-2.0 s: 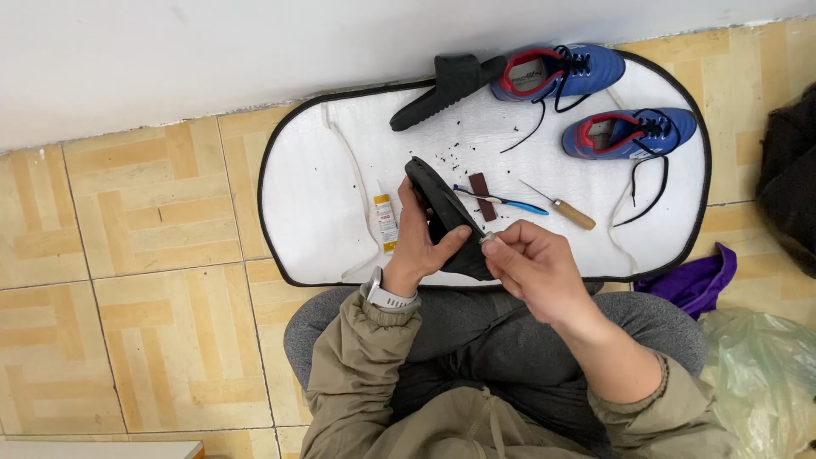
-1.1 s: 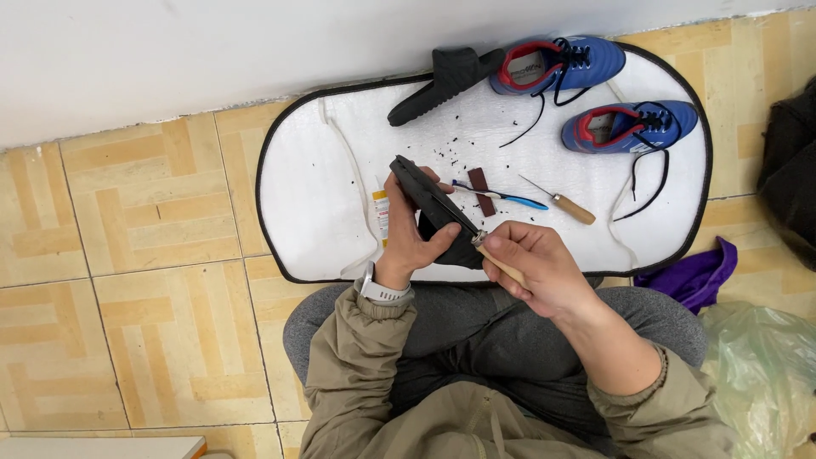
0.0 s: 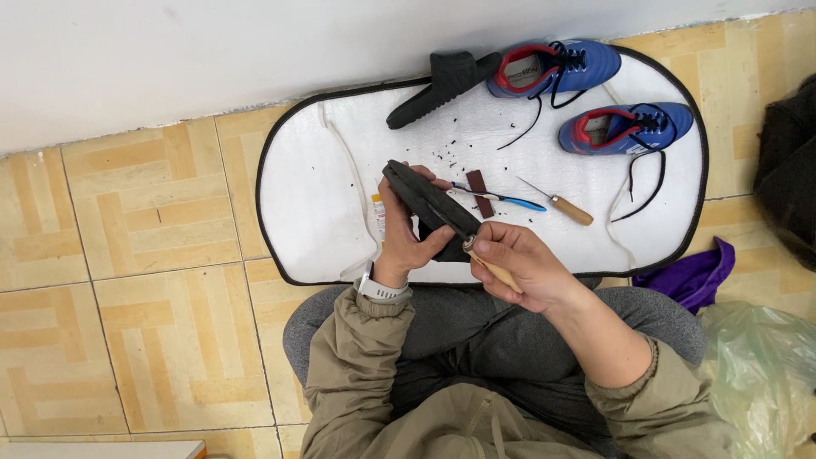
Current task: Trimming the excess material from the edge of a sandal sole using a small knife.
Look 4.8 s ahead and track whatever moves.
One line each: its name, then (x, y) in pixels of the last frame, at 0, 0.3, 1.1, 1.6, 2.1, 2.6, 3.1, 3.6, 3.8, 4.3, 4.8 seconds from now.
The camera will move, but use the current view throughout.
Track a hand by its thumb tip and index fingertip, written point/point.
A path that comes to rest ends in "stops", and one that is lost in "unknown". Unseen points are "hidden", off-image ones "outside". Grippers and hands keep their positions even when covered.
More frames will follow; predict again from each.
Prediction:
small wooden-handled knife: (473, 247) (481, 228) (473, 232) (474, 239) (483, 226) (483, 235) (482, 229) (480, 230) (479, 230) (482, 227) (481, 235)
left hand: (458, 228)/(405, 161) (461, 220)/(409, 162) (458, 220)/(405, 161) (464, 221)/(412, 165) (464, 218)/(415, 163) (461, 219)/(418, 168) (467, 222)/(429, 172) (462, 220)/(425, 166) stops
right hand: (480, 243)/(483, 251) (485, 225)/(490, 222) (475, 247)/(480, 225) (482, 230)/(481, 248) (484, 229)/(493, 215) (478, 237)/(488, 230) (481, 237)/(485, 231) (487, 223)/(491, 218) (473, 236)/(486, 227) (483, 227)/(494, 220) (494, 219)/(489, 238)

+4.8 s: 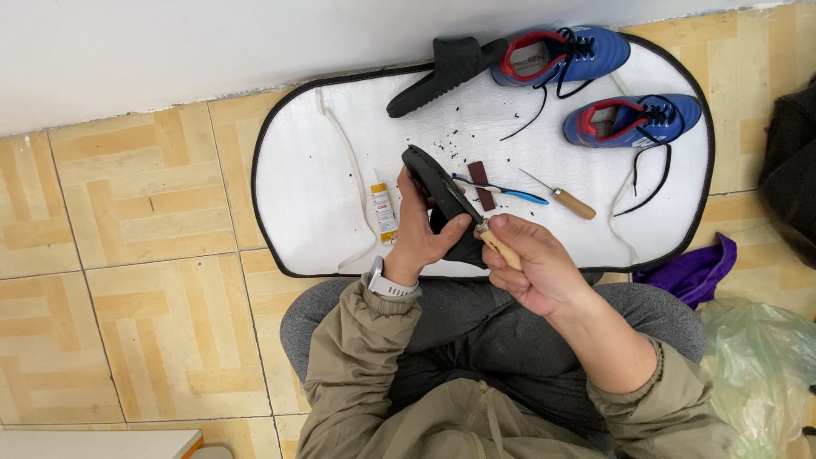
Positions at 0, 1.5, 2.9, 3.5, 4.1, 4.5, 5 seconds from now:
small wooden-handled knife: (483, 232) (478, 227) (477, 221) (479, 218) (488, 203) (502, 196) (484, 209)
left hand: (468, 216)/(423, 157) (465, 212)/(422, 162) (465, 211)/(424, 157) (463, 209)/(422, 160) (464, 200)/(424, 155) (463, 195)/(427, 159) (456, 205)/(411, 160)
right hand: (497, 215)/(492, 234) (487, 214)/(486, 233) (473, 230)/(487, 219) (483, 217)/(493, 207) (490, 216)/(492, 215) (509, 200)/(513, 190) (475, 229)/(514, 195)

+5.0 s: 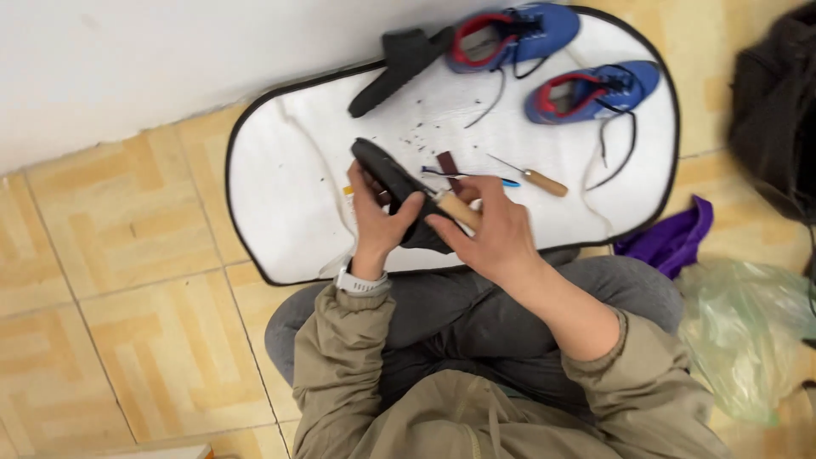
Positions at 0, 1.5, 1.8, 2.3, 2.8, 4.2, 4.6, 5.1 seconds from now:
black textured sandal: (399, 194) (405, 204) (401, 203) (404, 201) (406, 208) (406, 231) (406, 231) (416, 194)
small wooden-handled knife: (437, 199) (432, 209) (436, 211) (442, 206) (443, 214) (459, 183) (475, 155) (482, 180)
left hand: (417, 197)/(367, 157) (424, 206)/(375, 156) (425, 208)/(370, 158) (430, 204)/(369, 157) (423, 213)/(374, 162) (416, 216)/(391, 168) (422, 217)/(374, 169) (420, 224)/(438, 140)
right hand: (432, 220)/(466, 181) (442, 210)/(444, 217) (439, 213)/(449, 201) (452, 205)/(457, 215) (464, 199)/(447, 209) (465, 180)/(461, 186) (483, 149)/(482, 167) (499, 164)/(490, 201)

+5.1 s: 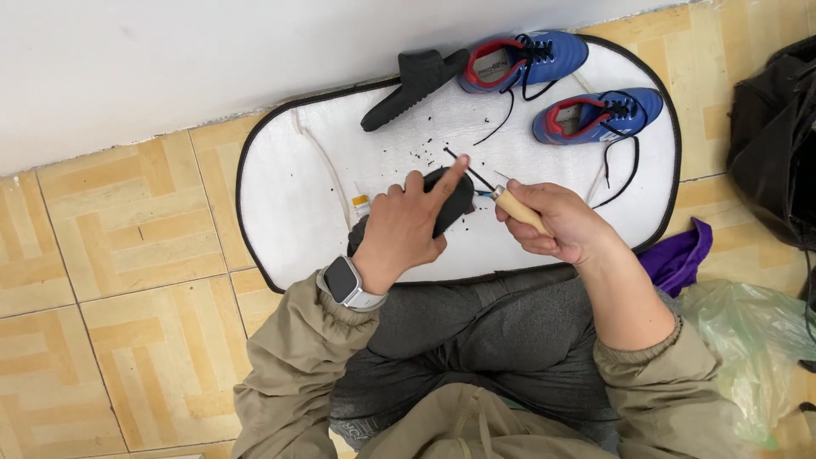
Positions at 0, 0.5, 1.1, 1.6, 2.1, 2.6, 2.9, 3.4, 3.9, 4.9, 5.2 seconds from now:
black textured sandal: (433, 204) (442, 203) (414, 226) (418, 227) (433, 227) (427, 220) (419, 215) (358, 202) (340, 206) (350, 216) (347, 213)
small wooden-handled knife: (498, 194) (496, 194) (469, 238) (464, 240) (462, 223) (529, 138) (510, 132) (491, 182) (526, 166) (447, 156) (617, 174)
blue sneaker with red lining: (597, 117) (597, 117) (597, 117) (597, 117) (597, 117) (605, 113) (578, 110) (561, 97) stops
blue and white toothbrush: (485, 194) (485, 194) (485, 194) (485, 194) (485, 194) (485, 194) (485, 194) (482, 181) (468, 131) stops
reddish-brown sandpaper strip: (461, 189) (461, 189) (461, 189) (461, 189) (461, 189) (461, 189) (461, 189) (461, 189) (461, 189) (464, 135) (455, 136)
left hand: (434, 234)/(458, 154) (447, 234)/(439, 144) (420, 219)/(399, 171) (426, 219)/(401, 173) (436, 209)/(412, 184) (429, 190)/(398, 180) (423, 184)/(387, 178) (345, 178)/(312, 173) (319, 179)/(302, 182) (330, 189)/(305, 177) (325, 191)/(315, 175)
right hand: (515, 180)/(505, 214) (511, 180)/(496, 212) (469, 251)/(478, 229) (467, 251)/(472, 234) (462, 233)/(470, 215) (531, 142)/(536, 142) (511, 143)/(520, 136) (497, 197)/(500, 179) (531, 180)/(536, 168) (457, 162)/(462, 147) (639, 191)/(625, 178)

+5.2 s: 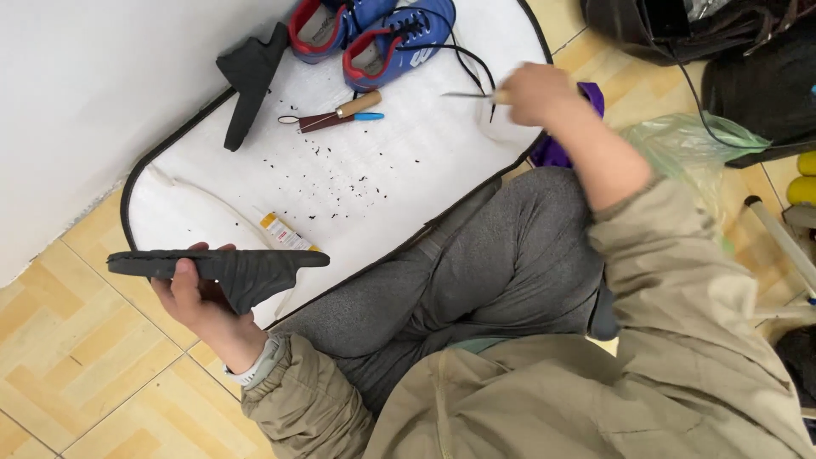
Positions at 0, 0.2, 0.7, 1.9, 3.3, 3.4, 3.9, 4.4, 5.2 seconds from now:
black textured sandal: (226, 272) (231, 262) (155, 313) (300, 231) (332, 261) (314, 257) (297, 249) (259, 260) (81, 357)
small wooden-handled knife: (495, 97) (557, 141) (620, 6) (347, 212) (353, 215) (337, 210) (319, 203) (267, 209) (54, 301)
purple cloth: (570, 130) (566, 139) (550, 49) (187, 117) stops
pair of black slides with white logos: (642, 254) (642, 254) (642, 254) (642, 254) (642, 254) (642, 254) (600, 258) (549, 218) (361, 67)
left hand: (182, 266)/(172, 249) (190, 254)/(173, 243) (89, 329)/(89, 312) (274, 221)/(260, 187) (298, 264)/(312, 188) (288, 261)/(300, 188) (265, 256)/(273, 183) (210, 270)/(226, 193) (5, 401)/(1, 317)
right hand: (521, 106)/(504, 98) (549, 173)/(589, 127) (564, 29)/outside (350, 219)/(354, 202) (403, 213)/(383, 184) (544, 195)/(533, 176) (597, 279)/(605, 275) unknown

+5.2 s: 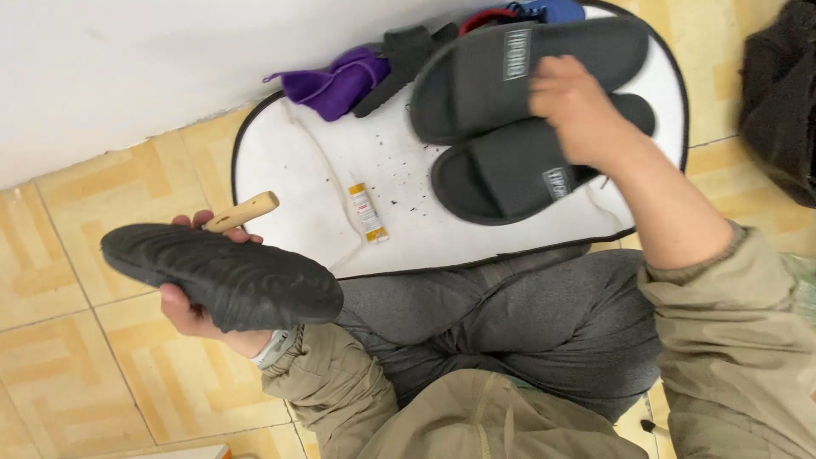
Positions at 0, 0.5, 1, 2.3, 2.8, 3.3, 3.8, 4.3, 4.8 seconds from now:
black textured sandal: (223, 275) (185, 337) (197, 331) (399, 246) (420, 238) (413, 225) (404, 220) (217, 244) (240, 248)
small wooden-handled knife: (223, 222) (180, 270) (190, 270) (407, 217) (499, 184) (479, 245) (463, 254) (365, 214) (432, 165)
purple cloth: (331, 83) (331, 83) (348, 88) (360, 93) stops
pair of black slides with white logos: (529, 117) (275, 165) (280, 160) stops
white and yellow glue tube: (367, 212) (367, 212) (367, 212) (367, 212) (367, 212) (367, 212) (367, 212) (364, 207) (430, 154)
left hand: (170, 291)/(179, 218) (104, 368)/(118, 283) (126, 349)/(146, 271) (390, 233)/(383, 193) (414, 231)/(415, 177) (400, 211)/(397, 167) (392, 208)/(384, 166) (151, 253)/(171, 230) (171, 259)/(190, 234)
right hand: (526, 130)/(531, 124) (240, 168)/(259, 181) (316, 94)/(317, 80) (423, 227)/(406, 196) (516, 207)/(494, 184) (475, 260)/(484, 236) (464, 264)/(467, 239) (361, 225)/(377, 204) (437, 175)/(434, 145)

